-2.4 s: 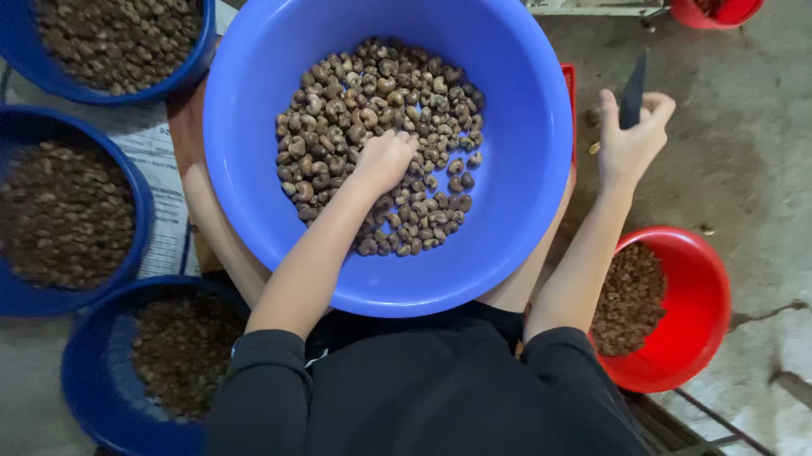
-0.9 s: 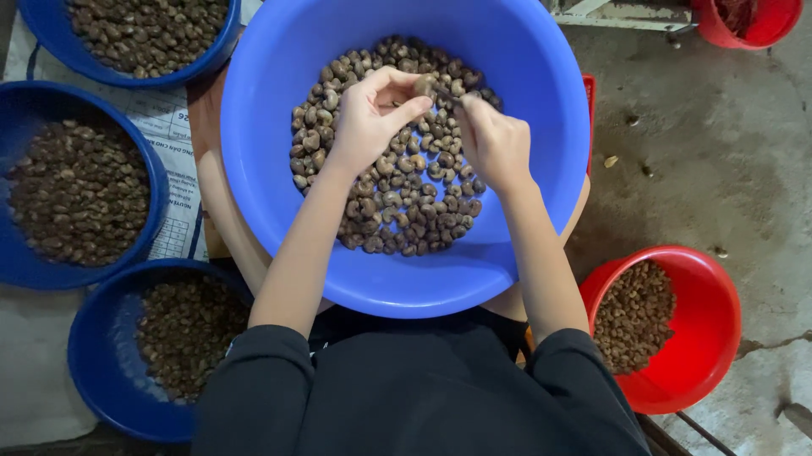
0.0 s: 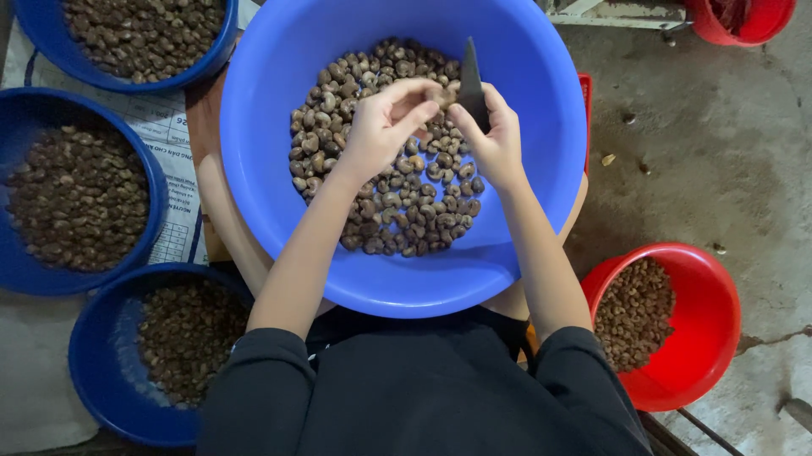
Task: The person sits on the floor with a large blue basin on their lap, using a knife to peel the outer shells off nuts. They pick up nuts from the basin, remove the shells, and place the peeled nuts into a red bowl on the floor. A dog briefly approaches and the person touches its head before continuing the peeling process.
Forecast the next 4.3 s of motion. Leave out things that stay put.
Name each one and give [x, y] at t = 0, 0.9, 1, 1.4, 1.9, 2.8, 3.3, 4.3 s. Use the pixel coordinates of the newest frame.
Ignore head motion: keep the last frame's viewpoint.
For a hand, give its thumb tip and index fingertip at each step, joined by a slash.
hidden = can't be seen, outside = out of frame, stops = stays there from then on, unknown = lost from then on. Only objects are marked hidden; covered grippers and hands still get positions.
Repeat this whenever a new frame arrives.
small dark-bladed knife: [472, 91] [469, 80] [477, 77] [477, 76] [446, 103] [665, 107] [471, 85] [434, 110]
brown cashew nut: [443, 96] [426, 91] [445, 104] [446, 99] [420, 93] hidden hidden hidden
brown cashew nut: hidden hidden hidden hidden hidden hidden [434, 112] [404, 87]
left hand: [435, 109]/[445, 89] [424, 102]/[425, 84] [436, 116]/[441, 97] [446, 118]/[440, 98] [425, 105]/[418, 87] [390, 169]/[390, 179] [419, 113]/[426, 111] [405, 99]/[405, 85]
right hand: [452, 107]/[453, 91] [464, 97]/[463, 96] [460, 98]/[455, 91] [466, 96]/[467, 103] [457, 117]/[456, 114] [634, 98]/[645, 109] [451, 104]/[456, 105] [445, 124]/[443, 113]

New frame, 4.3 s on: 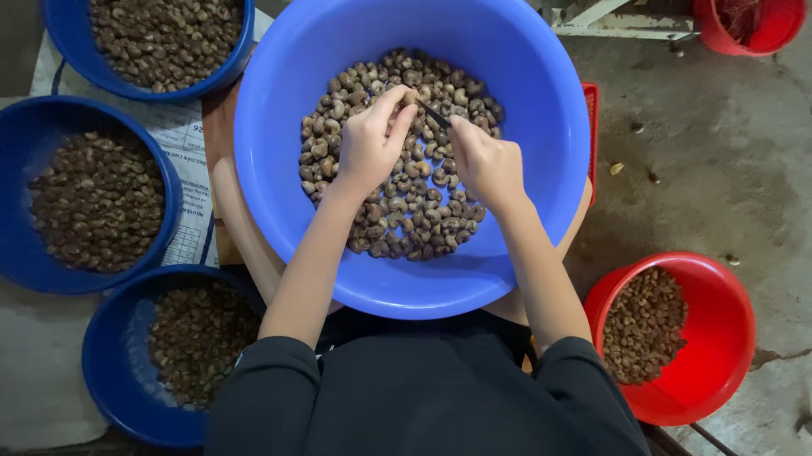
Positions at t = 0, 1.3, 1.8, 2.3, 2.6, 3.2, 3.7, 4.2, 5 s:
small dark-bladed knife: [440, 119] [463, 110] [462, 130] [470, 114] [462, 118] [469, 101] [450, 108] [492, 102] [491, 124]
brown cashew nut: [411, 96] [429, 102] [437, 134] [444, 120] [418, 105] [442, 124] [431, 112] [442, 123] [482, 147]
left hand: [412, 108]/[412, 94] [431, 115]/[435, 122] [442, 146]/[436, 142] [446, 131]/[452, 112] [424, 112]/[433, 115] [447, 136]/[451, 150] [434, 120]/[434, 147] [444, 134]/[440, 158] [475, 163]/[481, 153]
right hand: [451, 132]/[449, 122] [475, 124]/[470, 109] [445, 135]/[446, 121] [451, 132]/[457, 127] [464, 124]/[461, 117] [470, 118]/[472, 110] [458, 124]/[458, 119] [489, 114]/[494, 105] [470, 148]/[481, 144]

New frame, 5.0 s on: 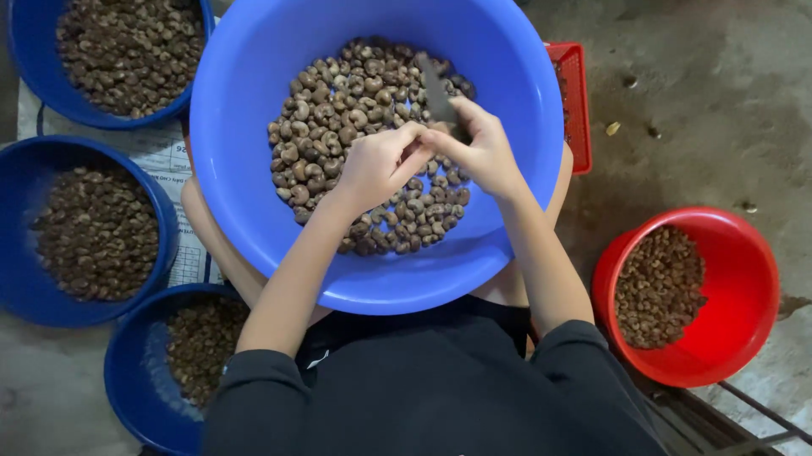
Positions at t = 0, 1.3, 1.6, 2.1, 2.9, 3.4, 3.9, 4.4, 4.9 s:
small dark-bladed knife: [440, 104] [432, 49] [446, 45] [443, 53] [412, 62] [399, 71] [398, 77] [405, 74] [409, 74]
brown cashew nut: hidden hidden hidden hidden [393, 96] [361, 77] [355, 82] [384, 104] [375, 88]
left hand: [429, 147]/[436, 135] [364, 155]/[376, 121] [408, 144]/[409, 145] [381, 102]/[382, 106] [387, 109]/[395, 79] [358, 92]/[361, 83] [352, 92]/[350, 79] [388, 112]/[385, 96] [378, 98]/[376, 85]
right hand: [422, 132]/[435, 127] [421, 60]/[434, 67] [439, 58]/[448, 66] [435, 66]/[444, 69] [399, 89]/[400, 86] [410, 84]/[409, 82] [415, 91]/[410, 84] [398, 94]/[398, 86] [413, 83]/[405, 75]

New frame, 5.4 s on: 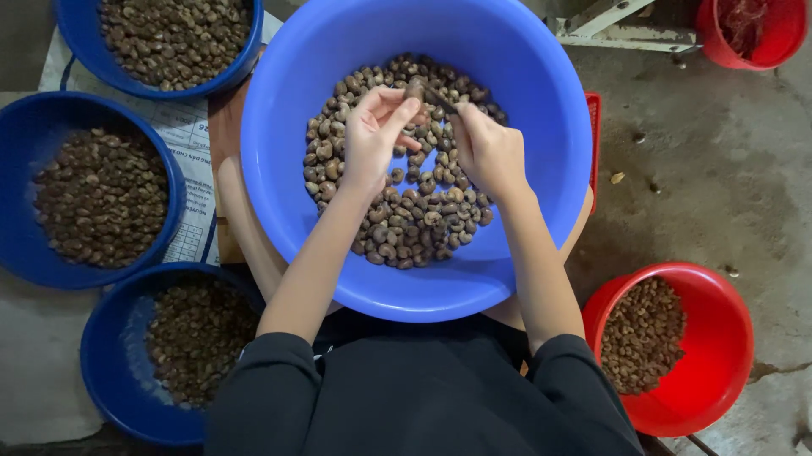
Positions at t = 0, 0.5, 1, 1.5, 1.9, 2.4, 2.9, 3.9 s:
small dark-bladed knife: [445, 104] [464, 100] [436, 109] [449, 103] [496, 92] [659, 134] [566, 97] [460, 106]
brown cashew nut: [415, 91] [437, 112] [420, 106] [429, 102] [472, 121] [624, 134] hidden hidden
brown cashew nut: hidden hidden hidden hidden hidden hidden [493, 125] [433, 104]
left hand: [417, 102]/[416, 97] [438, 122]/[442, 105] [421, 108]/[432, 100] [424, 114]/[432, 109] [469, 133]/[469, 125] [478, 130]/[483, 124] [490, 136]/[492, 125] [437, 119]/[431, 101]
right hand: [455, 118]/[455, 112] [444, 125]/[457, 126] [447, 124]/[447, 122] [457, 118]/[465, 122] [486, 110]/[482, 102] [633, 124]/[653, 133] [544, 103]/[554, 91] [467, 119]/[466, 108]

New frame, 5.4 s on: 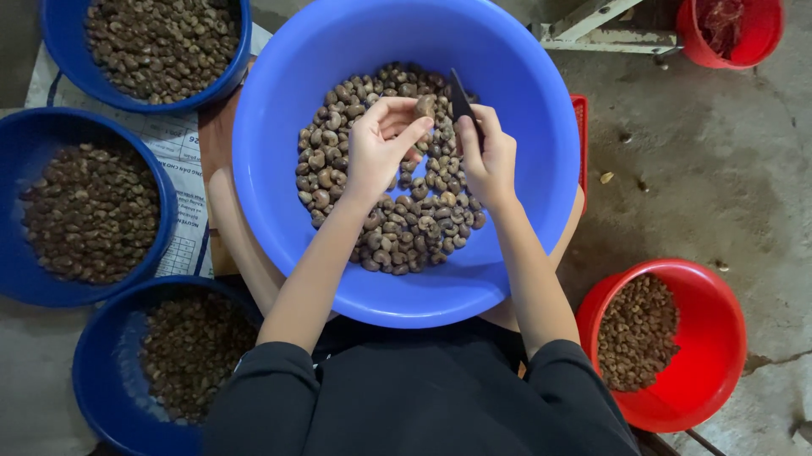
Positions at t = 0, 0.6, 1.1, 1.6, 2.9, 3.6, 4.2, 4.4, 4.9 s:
small dark-bladed knife: [462, 104] [448, 112] [458, 114] [476, 113] [480, 85] [467, 101] [457, 119] [460, 114] [470, 102]
brown cashew nut: [425, 108] [416, 98] [418, 99] [453, 129] hidden hidden hidden hidden hidden
brown cashew nut: hidden hidden hidden hidden hidden [442, 124] [415, 96] [419, 101] [450, 126]
left hand: [432, 122]/[422, 104] [418, 109]/[418, 102] [417, 113]/[417, 108] [455, 141]/[449, 133] [420, 119]/[418, 106] [442, 135]/[442, 117] [406, 107]/[408, 90] [411, 112]/[413, 96] [442, 136]/[449, 117]
right hand: [469, 118]/[458, 116] [454, 125]/[453, 115] [460, 125]/[458, 116] [447, 133]/[456, 123] [469, 96]/[478, 91] [450, 121]/[456, 109] [461, 129]/[462, 121] [467, 126]/[466, 115] [460, 125]/[456, 114]

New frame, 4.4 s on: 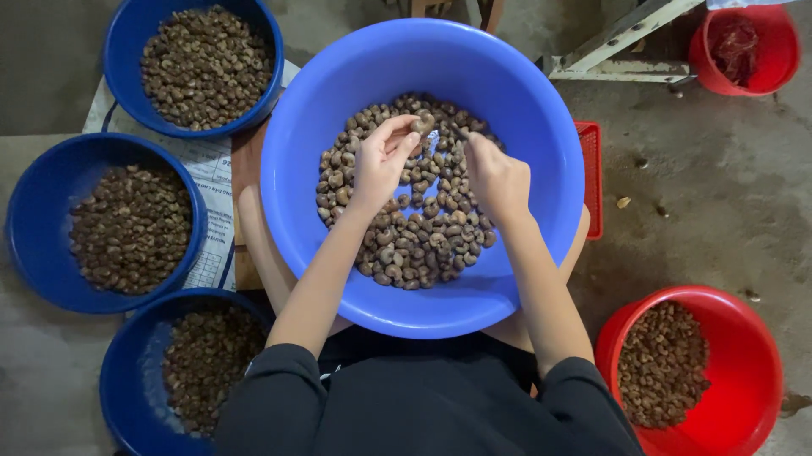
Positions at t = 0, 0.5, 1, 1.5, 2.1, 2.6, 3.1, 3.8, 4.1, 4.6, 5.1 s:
small dark-bladed knife: [462, 136] [470, 124] [479, 124] [474, 129] [448, 145] [458, 144] [474, 127] [441, 143] [451, 145] [546, 134] [615, 143]
brown cashew nut: [422, 124] [451, 146] [456, 155] [446, 145] [425, 127] [427, 131] [454, 145] [413, 125] [418, 128] [512, 137] hidden
left hand: [415, 134]/[417, 120] [443, 155]/[448, 137] [453, 160]/[456, 139] [444, 156]/[440, 144] [424, 135]/[419, 133] [425, 144]/[417, 135] [444, 159]/[445, 143] [414, 135]/[411, 119] [417, 141]/[414, 122] [450, 160]/[449, 147] [419, 153]/[423, 134]
right hand: [468, 147]/[467, 137] [461, 146]/[458, 136] [464, 148]/[464, 140] [469, 139]/[464, 134] [453, 156]/[455, 147] [458, 158]/[463, 158] [458, 152]/[460, 147] [454, 156]/[450, 144] [457, 157]/[458, 149] [518, 136]/[526, 136] [588, 140]/[604, 137]

